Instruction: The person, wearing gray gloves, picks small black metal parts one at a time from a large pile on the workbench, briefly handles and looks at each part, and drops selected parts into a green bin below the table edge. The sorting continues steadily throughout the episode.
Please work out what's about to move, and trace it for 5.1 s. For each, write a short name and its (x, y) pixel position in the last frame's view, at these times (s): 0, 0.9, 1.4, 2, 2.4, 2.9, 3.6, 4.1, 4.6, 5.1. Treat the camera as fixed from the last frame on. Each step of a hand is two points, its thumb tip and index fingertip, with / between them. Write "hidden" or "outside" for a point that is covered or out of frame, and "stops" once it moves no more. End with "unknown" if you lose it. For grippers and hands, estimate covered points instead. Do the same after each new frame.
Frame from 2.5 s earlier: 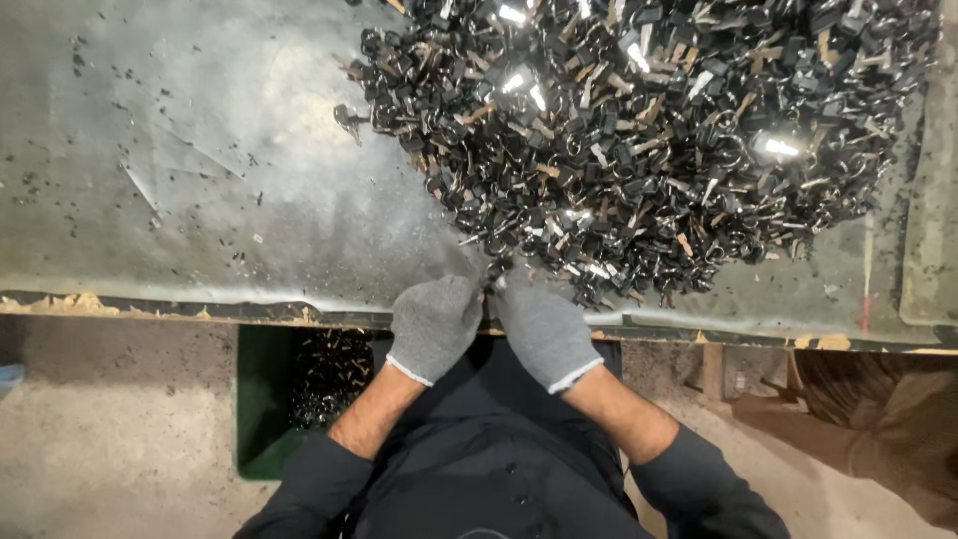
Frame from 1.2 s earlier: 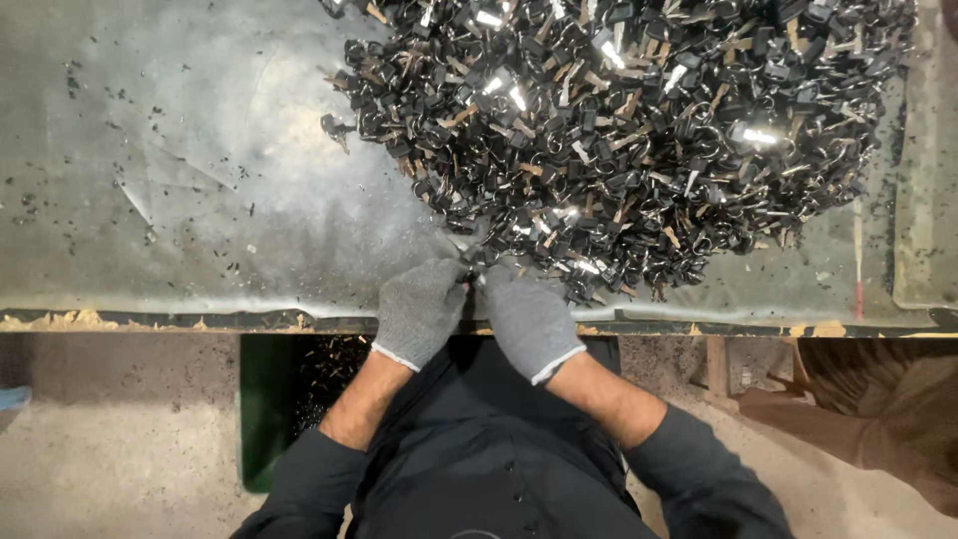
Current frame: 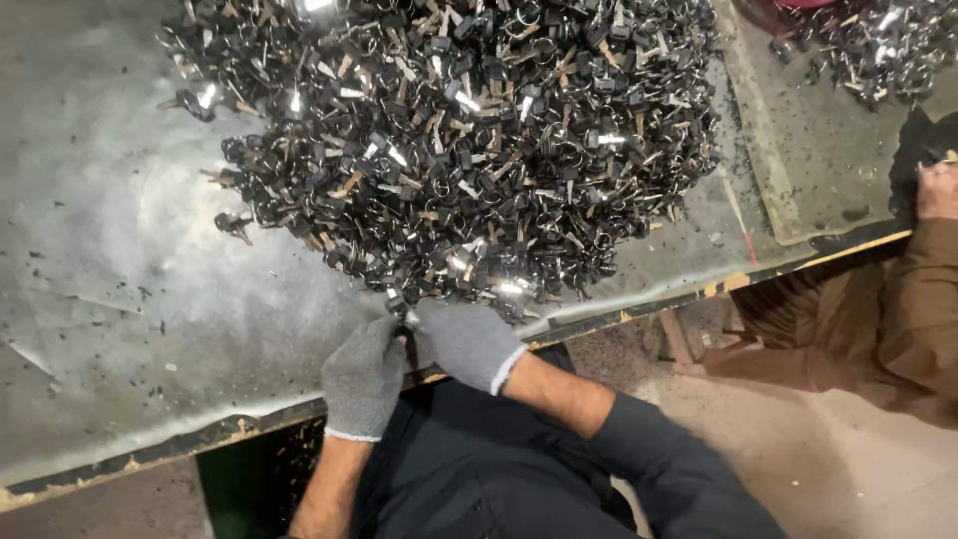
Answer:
black-headed keys on a ring: (401, 314) (408, 319) (413, 323) (417, 318) (420, 312) (409, 317) (415, 312) (409, 305) (403, 305) (411, 318)
left hand: (398, 340)/(394, 322) (397, 346)/(398, 339) (406, 347)/(399, 348) (412, 341)/(408, 337) (419, 317)/(417, 292) (394, 335)/(399, 308) (395, 344)/(399, 307) (407, 340)/(405, 320) (394, 338)/(391, 308) (402, 346)/(399, 349)
right hand: (425, 337)/(434, 323) (439, 344)/(442, 324) (426, 344)/(427, 297) (431, 353)/(435, 327) (433, 375)/(437, 348) (430, 340)/(444, 324) (436, 334)/(448, 315) (433, 331)/(426, 290) (423, 336)/(424, 297) (432, 345)/(441, 329)

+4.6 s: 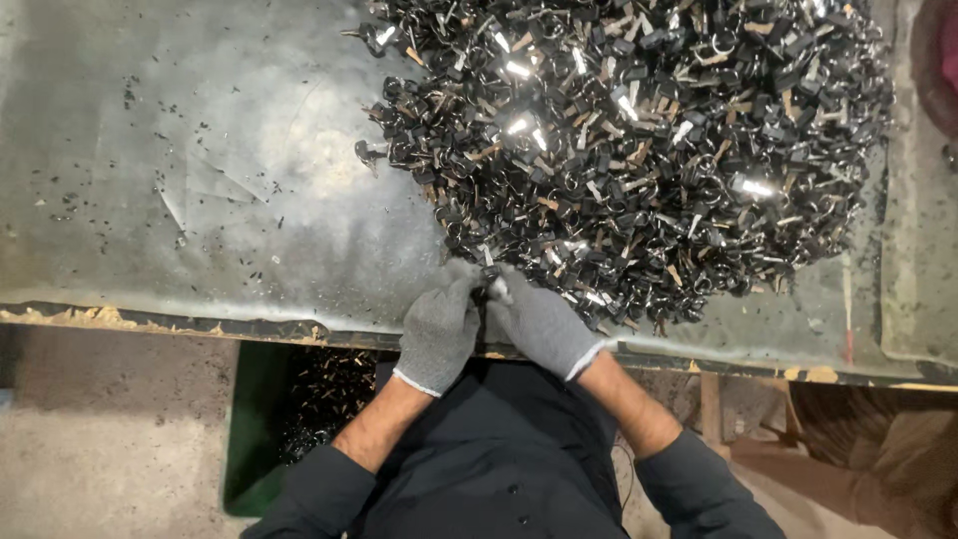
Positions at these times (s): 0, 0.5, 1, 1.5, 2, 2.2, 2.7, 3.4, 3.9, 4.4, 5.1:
black-headed keys on a ring: hidden hidden hidden (504, 292) (486, 284) (488, 284) (483, 277) (485, 289) stops
left hand: (468, 304)/(476, 276) (472, 313)/(468, 315) (403, 324)/(403, 321) (493, 301)/(499, 285) (472, 305)/(476, 280) (473, 301)/(472, 286) (469, 306)/(476, 287) (468, 308)/(482, 282) (472, 312)/(465, 306) (473, 322)/(455, 330) (467, 304)/(489, 275)
right hand: (492, 312)/(503, 277) (498, 323)/(510, 311) (496, 322)/(514, 268) (506, 335)/(514, 324) (501, 309)/(507, 276) (508, 317)/(510, 278) (502, 305)/(511, 284) (503, 310)/(504, 282) (505, 323)/(518, 295) (488, 328)/(499, 294) (492, 313)/(506, 277)

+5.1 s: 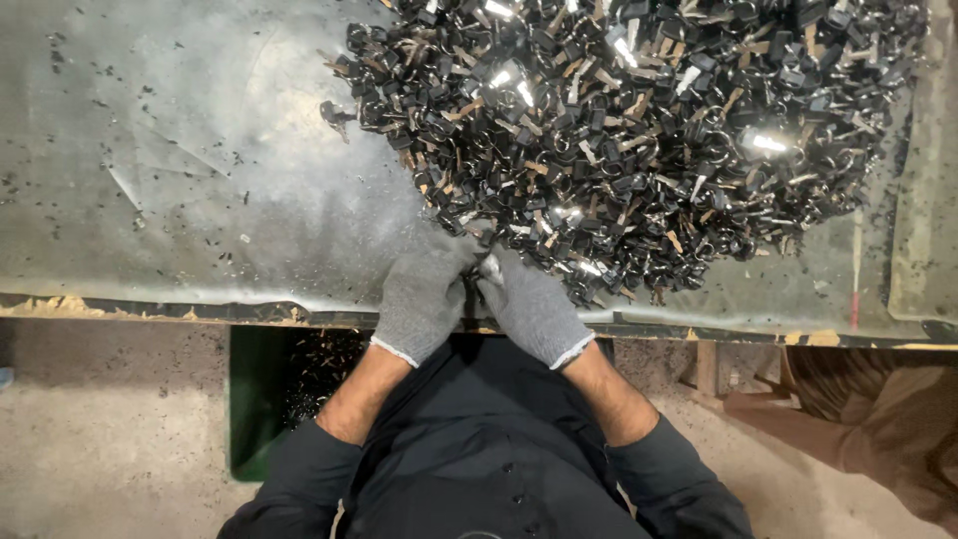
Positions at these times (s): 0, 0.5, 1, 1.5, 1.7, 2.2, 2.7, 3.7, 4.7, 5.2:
left hand: (455, 279)/(477, 248) (457, 282)/(452, 238) (452, 277)/(468, 249) (456, 273)/(468, 241) (463, 278)/(467, 254) (451, 284)/(465, 255) (456, 287)/(452, 281) (359, 289)/(366, 279) (476, 253)/(470, 232) (456, 278)/(453, 270)
right hand: (483, 287)/(497, 247) (498, 277)/(515, 267) (490, 285)/(504, 271) (489, 283)/(501, 271) (493, 282)/(497, 273) (496, 297)/(497, 277) (485, 294)/(501, 277) (492, 298)/(504, 242) (490, 290)/(503, 281) (492, 282)/(501, 276)

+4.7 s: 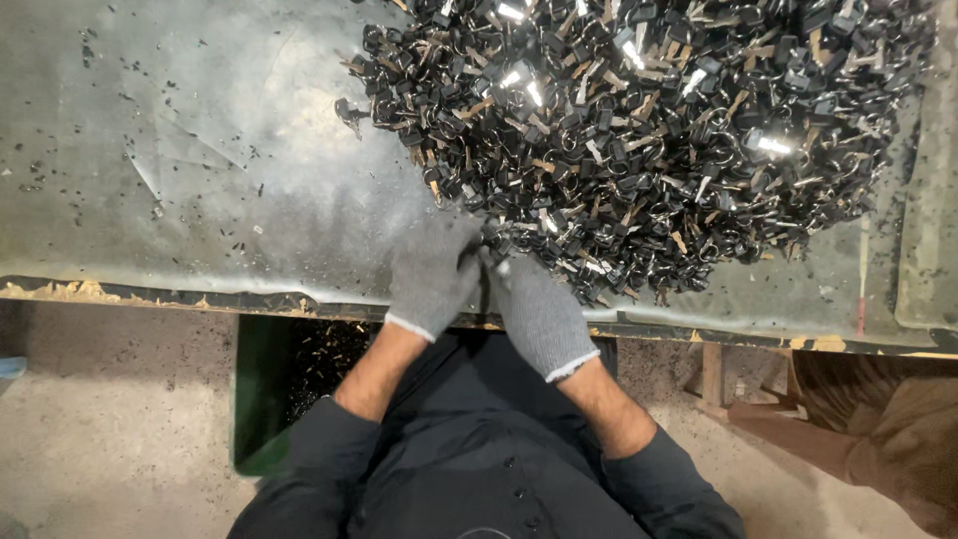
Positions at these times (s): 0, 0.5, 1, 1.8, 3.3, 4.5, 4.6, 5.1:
black-headed keys on a ring: (485, 244) (475, 253) (478, 247) (484, 258) (474, 263) (481, 264) (481, 267) (474, 261)
left hand: (483, 250)/(477, 229) (463, 274)/(459, 266) (461, 276)/(465, 256) (467, 284)/(457, 284) (465, 276)/(463, 254) (464, 283)/(457, 280) (462, 285)/(458, 282) (463, 277)/(450, 278)

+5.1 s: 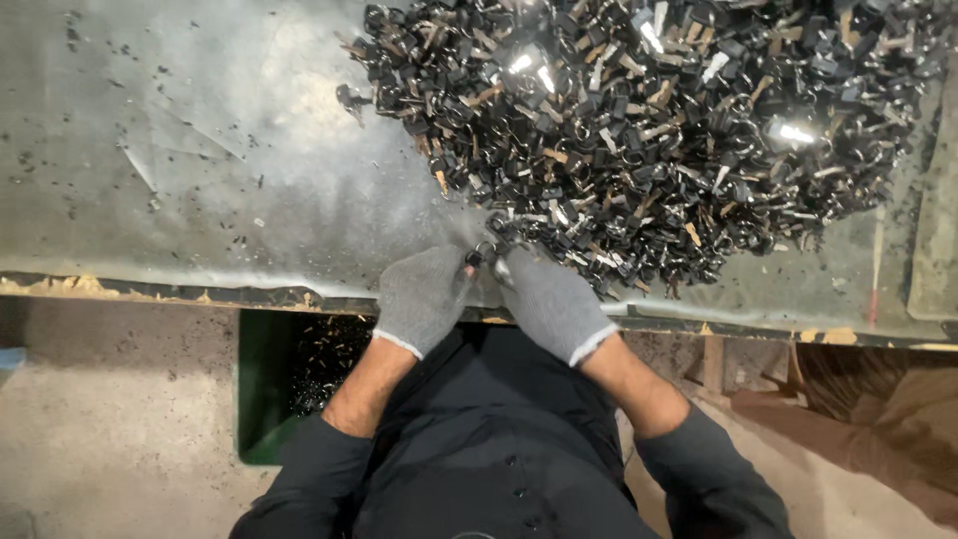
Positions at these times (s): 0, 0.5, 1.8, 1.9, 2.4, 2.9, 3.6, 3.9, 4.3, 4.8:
black-headed keys on a ring: hidden hidden (501, 246) (507, 249) (513, 262) (493, 244) (494, 256) (500, 258) (488, 243) (489, 248)
left hand: (469, 271)/(456, 272) (462, 274)/(460, 264) (493, 267)/(493, 242) (491, 265)/(496, 249) (505, 273)/(510, 240) (470, 274)/(477, 255) (483, 290)/(477, 268) (494, 243)/(520, 221) (469, 264)/(491, 226) (473, 261)/(490, 227)
right hand: (504, 281)/(514, 270) (499, 280)/(509, 270) (499, 309)/(508, 280) (501, 319)/(502, 278) (509, 306)/(519, 298) (495, 282)/(509, 256) (508, 278)/(518, 249) (486, 307)/(505, 290) (493, 280)/(503, 232) (510, 274)/(509, 230)

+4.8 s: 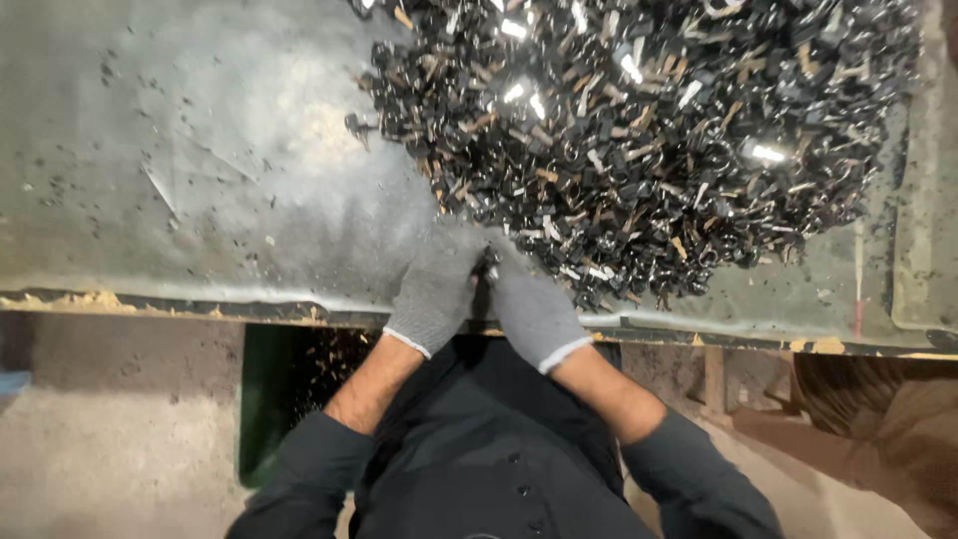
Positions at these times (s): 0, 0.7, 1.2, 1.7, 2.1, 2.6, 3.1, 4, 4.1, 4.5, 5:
black-headed keys on a ring: hidden hidden hidden hidden hidden (515, 269) (488, 257) stops
left hand: (472, 274)/(487, 241) (474, 272)/(488, 256) (472, 284)/(468, 278) (467, 285)/(481, 268) (444, 250)/(460, 217) (500, 269)/(506, 251) (464, 277)/(485, 235) (464, 278)/(487, 223) (465, 281)/(485, 234) (470, 277)/(480, 220) (465, 277)/(483, 239)
right hand: (507, 286)/(506, 245) (499, 294)/(505, 285) (499, 297)/(513, 277) (491, 298)/(501, 285) (491, 309)/(493, 245) (502, 318)/(505, 304) (496, 286)/(513, 262) (503, 293)/(508, 259) (503, 292)/(514, 269) stops

